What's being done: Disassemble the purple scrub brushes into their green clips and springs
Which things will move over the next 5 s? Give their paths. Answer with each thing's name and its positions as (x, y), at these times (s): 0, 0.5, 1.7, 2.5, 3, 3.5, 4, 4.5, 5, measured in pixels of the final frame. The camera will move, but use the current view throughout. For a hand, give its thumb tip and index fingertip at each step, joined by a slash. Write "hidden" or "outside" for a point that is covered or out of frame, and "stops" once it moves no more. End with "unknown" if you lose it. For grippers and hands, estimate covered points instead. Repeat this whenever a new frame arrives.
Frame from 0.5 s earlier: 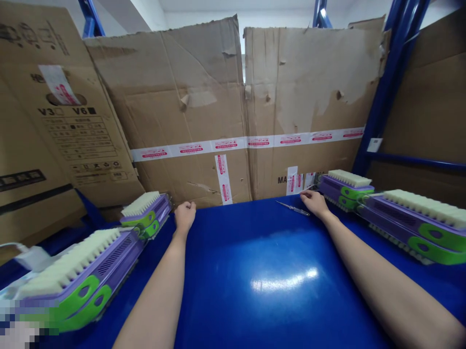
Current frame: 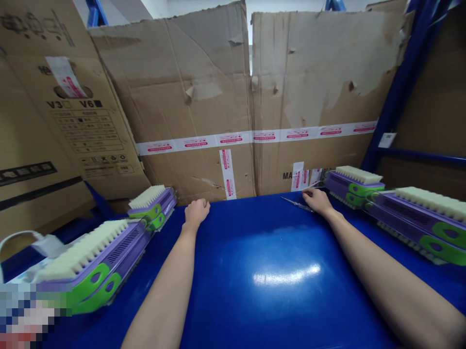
purple scrub brush: (355, 182) (355, 182) (348, 182) (286, 194) (252, 203) (251, 203) (244, 205) (243, 204) (243, 202)
clear plastic cap: hidden hidden hidden hidden (233, 205) (234, 203) (240, 220) (259, 214) (260, 206)
small white brush head with green clip: hidden hidden hidden hidden (235, 202) (236, 200) (241, 219) (258, 214) (260, 205)
green U-shaped clip: (362, 190) (362, 190) hidden (300, 205) hidden hidden hidden (227, 204) (224, 204)
left hand: (208, 203)/(206, 210) (207, 203)/(206, 209) (207, 203)/(205, 206) (207, 204)/(206, 206) (207, 203)/(206, 206) (207, 204)/(206, 207) (207, 203)/(206, 206) (207, 203)/(206, 206) (215, 196)/(209, 194)
right hand: (304, 195)/(300, 194) (307, 189)/(303, 186) (337, 180)/(353, 171) (278, 196)/(278, 178) (251, 210)/(248, 192) (255, 208)/(261, 190) (243, 217)/(247, 196) (260, 205)/(255, 195) (257, 214)/(254, 190)

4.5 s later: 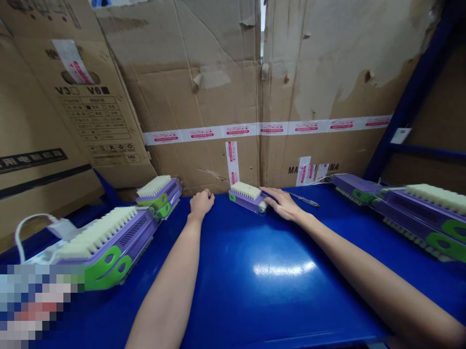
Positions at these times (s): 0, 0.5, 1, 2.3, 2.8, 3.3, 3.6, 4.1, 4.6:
clear plastic cap: (263, 207) (265, 199) hidden (268, 196) (269, 193) (268, 189) (268, 184) (264, 179) (266, 176)
small white brush head with green clip: (262, 207) (265, 198) hidden (258, 193) stops
left hand: (212, 195)/(210, 197) (219, 188)/(214, 186) (243, 206)/(245, 186) (241, 204)/(239, 185) (242, 205)/(240, 189) (244, 202)/(242, 186) (244, 202)/(241, 186) (248, 199)/(240, 184) (259, 204)/(250, 191)
right hand: (265, 198)/(259, 188) (261, 207)/(259, 183) (264, 202)/(252, 186) (266, 199)/(268, 192) (267, 197)/(268, 185) (265, 196)/(264, 184) (263, 198)/(262, 185) (265, 193)/(262, 182) (271, 189)/(267, 180)

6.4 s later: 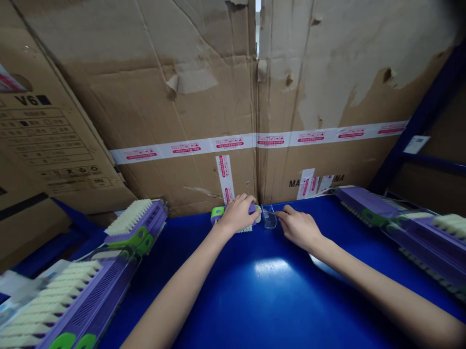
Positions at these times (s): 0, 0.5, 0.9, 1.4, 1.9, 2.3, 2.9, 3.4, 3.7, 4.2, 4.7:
thin screwdriver: hidden hidden (273, 220) (274, 215) (269, 216) (267, 219) (271, 218) (272, 223) (272, 226) (276, 227) (280, 229)
small white brush head with green clip: (258, 214) (258, 213) (255, 212) (255, 213) (255, 213) (256, 211) (255, 213) (259, 208) (262, 213) (271, 212) (308, 203)
left hand: (260, 210)/(256, 204) (258, 211)/(258, 206) (256, 210)/(256, 205) (257, 211)/(257, 205) (256, 211)/(257, 206) (256, 212)/(257, 204) (258, 211)/(254, 207) (260, 207)/(259, 205) (263, 209)/(258, 209) (271, 211)/(266, 208) (248, 215)/(241, 207)
right hand: (282, 218)/(277, 215) (284, 209)/(280, 208) (284, 225)/(277, 222) (277, 217)/(272, 212) (274, 220)/(266, 213) (275, 229)/(265, 214) (276, 226)/(272, 213) (274, 228)/(270, 215) (274, 227)/(270, 215) (273, 220)/(272, 205) (307, 206)/(307, 197)

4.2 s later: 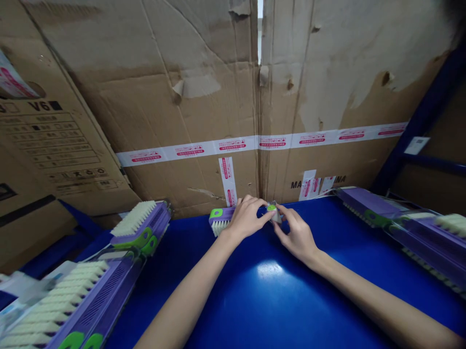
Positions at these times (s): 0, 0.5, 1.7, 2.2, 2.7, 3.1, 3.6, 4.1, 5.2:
purple scrub brush: (233, 219) (234, 218) (235, 218) (235, 218) (235, 218) (237, 218) (239, 218) (244, 218) (250, 224)
clear plastic cap: (274, 211) (274, 211) (277, 210) (318, 205) (327, 203) hidden hidden hidden hidden
small white brush head with green clip: (274, 212) (310, 204) (277, 207) (317, 202) (326, 200) (326, 199) (330, 202) stops
left hand: (273, 212)/(269, 209) (251, 216)/(243, 209) (251, 215)/(244, 208) (250, 215)/(243, 208) (250, 215)/(243, 208) (252, 225)/(239, 209) (254, 231)/(240, 208) (255, 236)/(248, 217) (247, 233)/(244, 214)
right hand: (276, 221)/(274, 206) (308, 207)/(309, 198) (282, 213)/(280, 209) (319, 209)/(322, 208) (331, 207)/(333, 208) (325, 204)/(328, 202) (271, 224)/(270, 212) (256, 226)/(255, 204) (270, 227)/(257, 209)

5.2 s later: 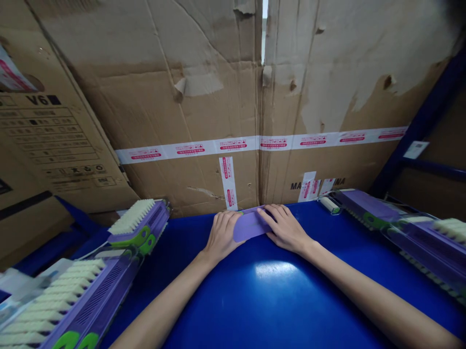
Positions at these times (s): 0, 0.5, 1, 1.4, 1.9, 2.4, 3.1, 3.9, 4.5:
purple scrub brush: (249, 224) (252, 218) (257, 216) (257, 217) (258, 216) (262, 215) (256, 219) stops
flat green clip: hidden hidden hidden hidden hidden hidden (239, 195) (258, 199) (266, 205)
left hand: (246, 234)/(244, 214) (242, 229)/(233, 207) (233, 225)/(233, 213) (234, 225)/(235, 208) (241, 224)/(239, 221) (210, 207)/(211, 210) (220, 212)/(215, 212) (230, 220)/(229, 216) (241, 223)/(236, 212)
right hand: (270, 228)/(256, 209) (268, 228)/(259, 209) (271, 227)/(266, 205) (268, 232)/(271, 203) (268, 231)/(270, 203) (270, 228)/(274, 201) (266, 234)/(266, 207) (263, 225)/(266, 197) (262, 210)/(262, 195)

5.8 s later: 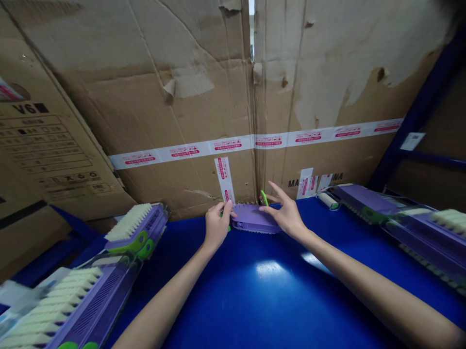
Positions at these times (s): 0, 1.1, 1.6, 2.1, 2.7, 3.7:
green U-shaped clip: (226, 222) (224, 220) (224, 220) (224, 220) (224, 220) (220, 215)
flat green clip: (264, 198) (324, 194) (324, 196) (323, 194) hidden (329, 197)
left hand: (230, 201)/(234, 214) (227, 215)/(225, 220) (226, 215)/(225, 220) (227, 215)/(225, 220) (226, 216)/(225, 218) (243, 228)/(242, 220)
right hand: (260, 206)/(269, 181) (323, 196)/(328, 196) (327, 197)/(327, 195) (326, 198)/(326, 199) (317, 196)/(314, 191) (309, 207)/(309, 200)

